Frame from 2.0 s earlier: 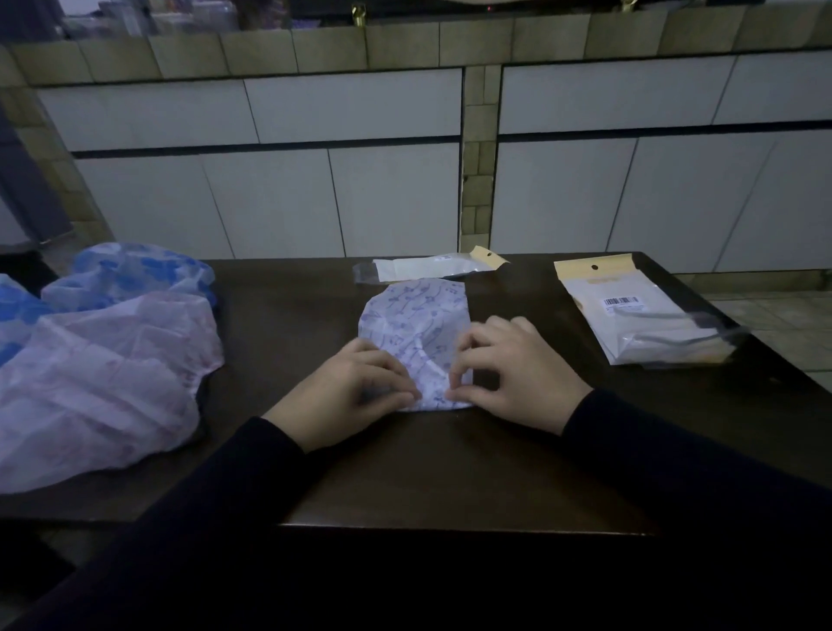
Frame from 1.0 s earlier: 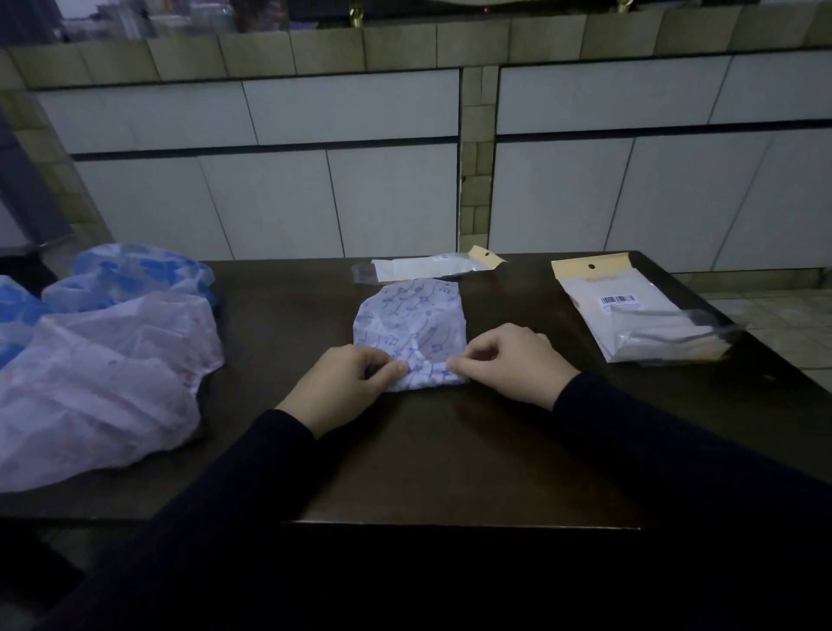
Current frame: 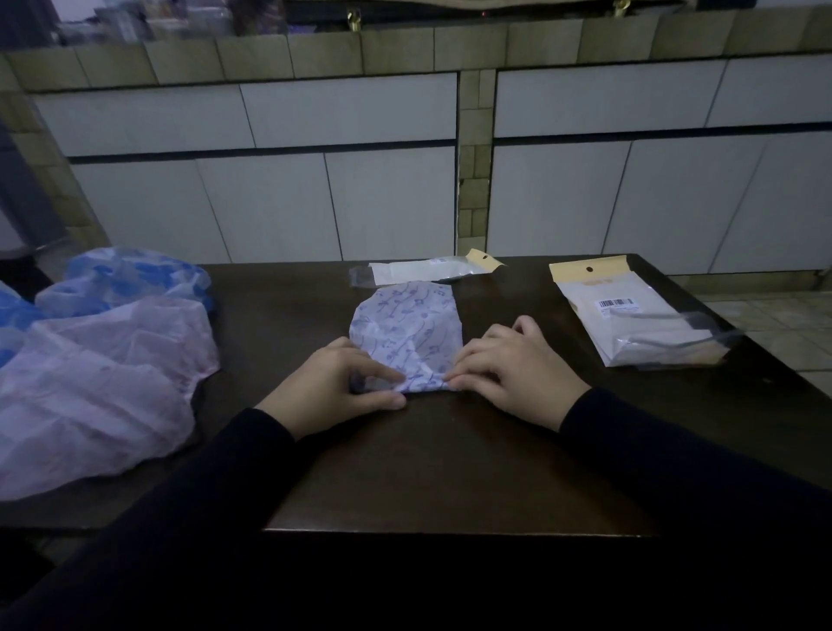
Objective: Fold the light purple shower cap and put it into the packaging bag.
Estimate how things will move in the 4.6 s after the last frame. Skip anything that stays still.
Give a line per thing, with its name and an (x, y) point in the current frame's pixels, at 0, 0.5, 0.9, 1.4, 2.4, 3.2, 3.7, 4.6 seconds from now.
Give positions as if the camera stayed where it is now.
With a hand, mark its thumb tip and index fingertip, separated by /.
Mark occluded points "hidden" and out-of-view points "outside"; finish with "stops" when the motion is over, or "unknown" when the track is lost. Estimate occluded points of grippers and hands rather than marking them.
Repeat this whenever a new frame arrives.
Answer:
left hand: (406, 403)/(410, 373) (398, 384)/(398, 383) (390, 366)/(382, 383) (390, 366)/(382, 372) (390, 383)/(391, 369) (383, 362)/(377, 366) (382, 373)/(401, 359) (396, 380)/(401, 373)
right hand: (445, 379)/(440, 371) (442, 373)/(441, 363) (438, 358)/(446, 359) (441, 344)/(450, 358) (438, 361)/(433, 347) (438, 344)/(454, 362) (433, 351)/(423, 341) (434, 371)/(432, 362)

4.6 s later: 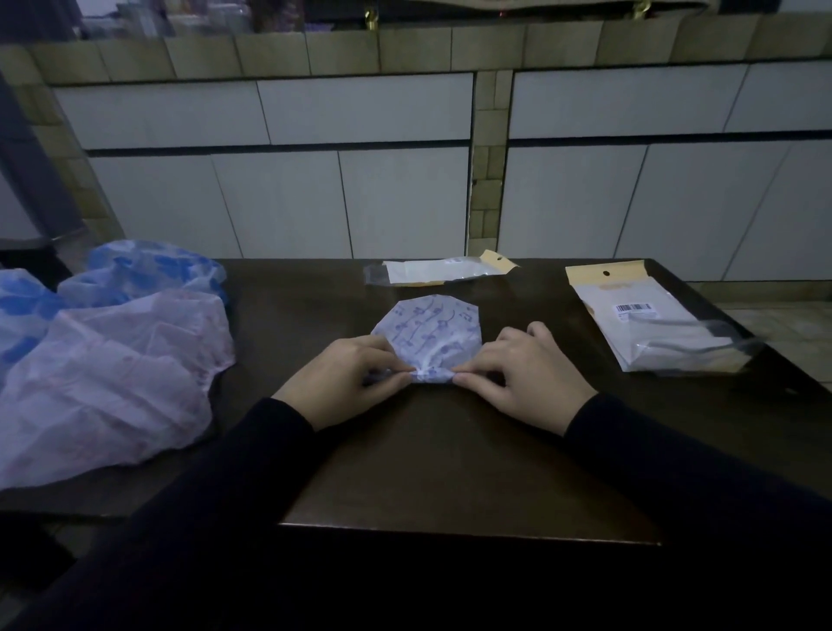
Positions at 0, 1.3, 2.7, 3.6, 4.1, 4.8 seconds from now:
light purple patterned shower cap: (430, 340) (430, 338) (434, 344) (445, 341) (444, 354) (447, 351)
left hand: (412, 380)/(417, 372) (417, 381)/(421, 356) (402, 354)/(408, 348) (428, 362)/(434, 346) (421, 357)/(426, 354) (424, 357)/(435, 346)
right hand: (450, 371)/(447, 362) (450, 364)/(443, 342) (463, 337)/(461, 328) (460, 352)/(458, 343) (467, 347)/(465, 349) (463, 337)/(450, 325)

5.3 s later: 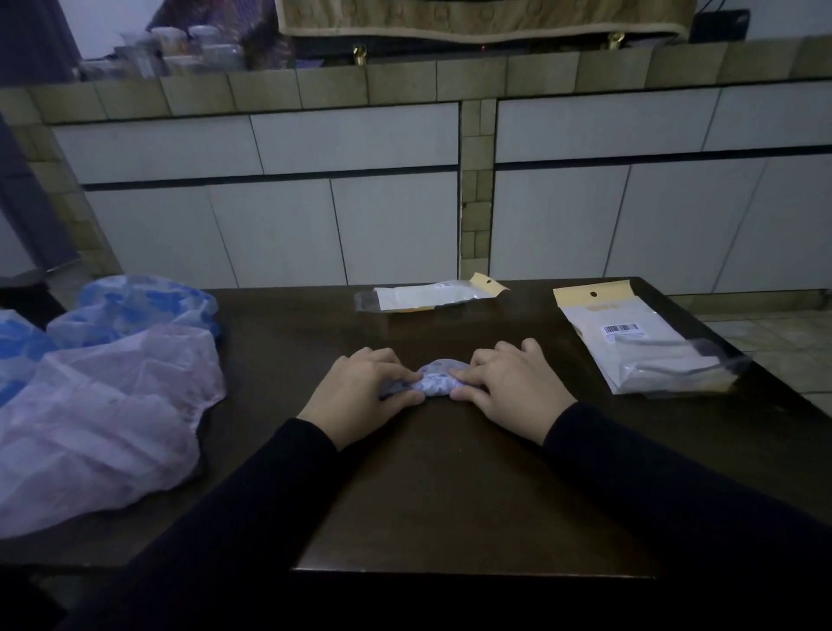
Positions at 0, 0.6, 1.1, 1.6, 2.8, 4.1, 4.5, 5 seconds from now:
light purple patterned shower cap: (437, 380) (435, 382) (431, 378) (433, 378) (517, 331) (400, 315) (394, 328) (411, 333)
clear packaging bag with yellow header: (632, 338) (632, 338) (632, 338) (632, 338) (629, 340) (467, 341) (463, 349) (485, 348)
left hand: (423, 392)/(427, 369) (421, 384)/(423, 375) (414, 364)/(418, 362) (432, 382)/(425, 362) (514, 342)/(508, 321) (394, 323)/(389, 313) (389, 334)/(385, 327) (405, 340)/(403, 324)
right hand: (449, 382)/(443, 362) (449, 370)/(451, 366) (443, 352)/(450, 353) (437, 378)/(432, 358) (631, 343)/(668, 336) (508, 346)/(499, 351) (459, 351)/(449, 345) (412, 375)/(420, 341)

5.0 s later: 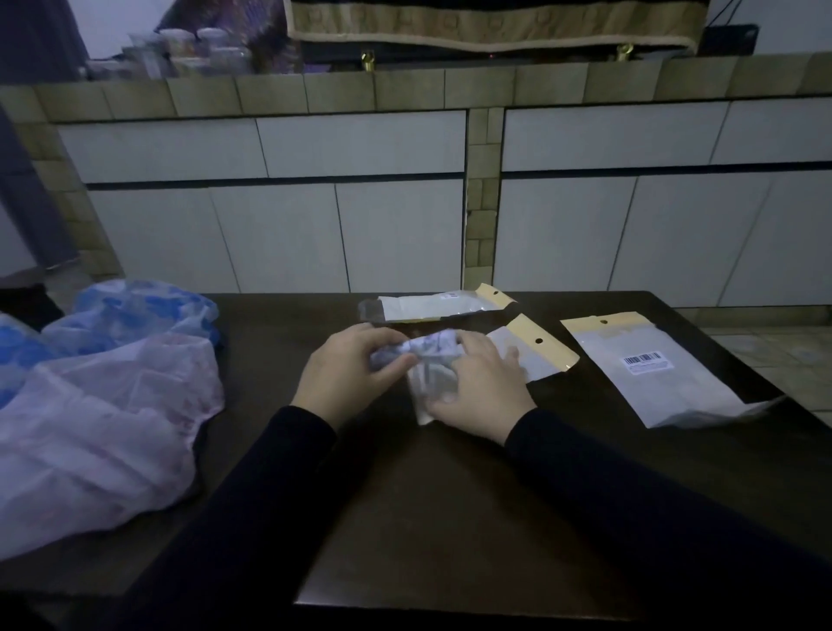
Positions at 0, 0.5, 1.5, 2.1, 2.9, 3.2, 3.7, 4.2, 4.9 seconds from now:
light purple patterned shower cap: (419, 347) (400, 349) (377, 378) (375, 380) (396, 376) hidden hidden hidden hidden
clear packaging bag with yellow header: (494, 364) (493, 376) (485, 373) (486, 378) (486, 376) (486, 377) (464, 372) (359, 335) (342, 327)
left hand: (412, 355)/(410, 338) (394, 356)/(392, 343) (372, 373)/(367, 359) (345, 366)/(334, 372) (398, 362)/(391, 354) (392, 368)/(389, 360) (329, 387)/(298, 372) (325, 390)/(300, 367) (265, 369)/(271, 365)
right hand: (417, 391)/(426, 354) (403, 389)/(401, 360) (436, 354)/(437, 360) (426, 374)/(430, 376) (442, 384)/(432, 358) (443, 381)/(439, 355) (418, 356)/(418, 339) (313, 310)/(330, 304) (260, 318)/(258, 321)

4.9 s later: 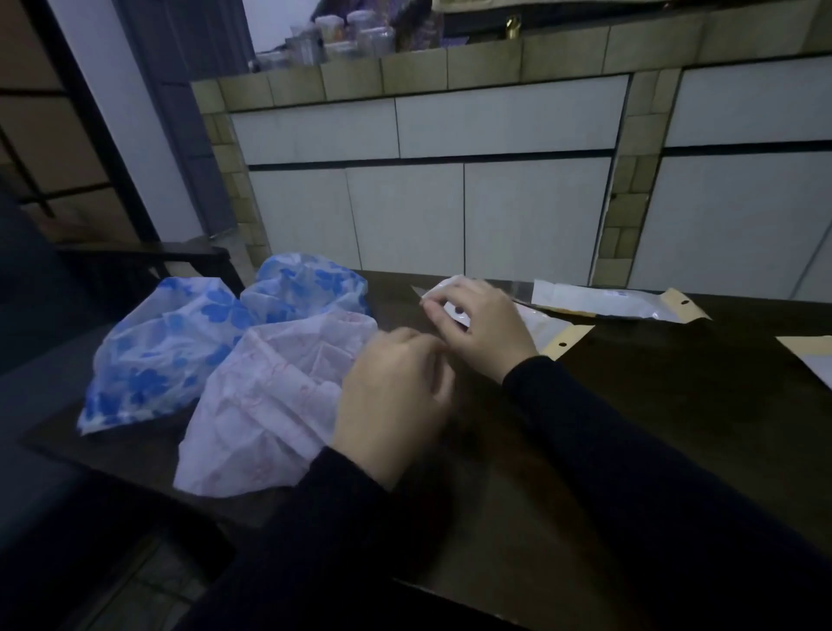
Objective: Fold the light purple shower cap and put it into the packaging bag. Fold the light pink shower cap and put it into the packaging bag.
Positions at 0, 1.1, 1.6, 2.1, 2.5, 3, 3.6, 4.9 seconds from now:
light pink shower cap: (276, 403) (528, 331) (635, 386) (626, 389) (613, 391) (614, 410) (600, 398) (617, 476)
left hand: (446, 356)/(448, 353) (495, 255)/(438, 302) (610, 326)/(589, 346) (550, 333)/(531, 360) (530, 304)/(515, 291) (642, 482)/(575, 375) (692, 516)/(625, 397) (637, 438)/(589, 384)
right hand: (429, 302)/(423, 303) (596, 250)/(565, 266) (729, 315)/(696, 342) (745, 334)/(730, 350) (740, 353)/(741, 371) (766, 389)/(767, 386) (746, 404)/(739, 378) (671, 413)/(685, 415)

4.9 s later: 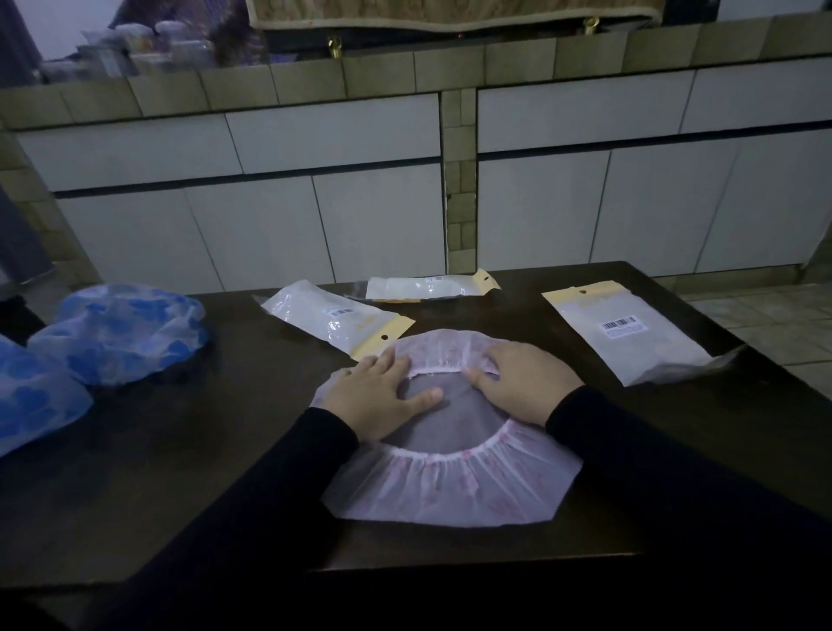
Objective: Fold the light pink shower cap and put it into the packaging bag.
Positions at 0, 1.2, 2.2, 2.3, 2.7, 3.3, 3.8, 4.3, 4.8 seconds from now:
light pink shower cap: (449, 429) (439, 436) (434, 374) (439, 367) (426, 389) (419, 394) (418, 393) (429, 388) (428, 385)
left hand: (439, 393)/(411, 358) (409, 498)/(399, 452) (355, 385)/(349, 407) (352, 366)/(344, 393) (351, 367)/(339, 350) (364, 359)/(359, 361) (345, 351)/(360, 345) (401, 362)/(406, 335) (411, 399)/(399, 356)
right hand: (464, 367)/(482, 367) (488, 458)/(477, 418) (509, 384)/(516, 391) (515, 347)/(526, 372) (482, 340)/(492, 307) (454, 346)/(459, 346) (462, 347)/(464, 346) (463, 335)/(463, 331) (424, 386)/(421, 347)

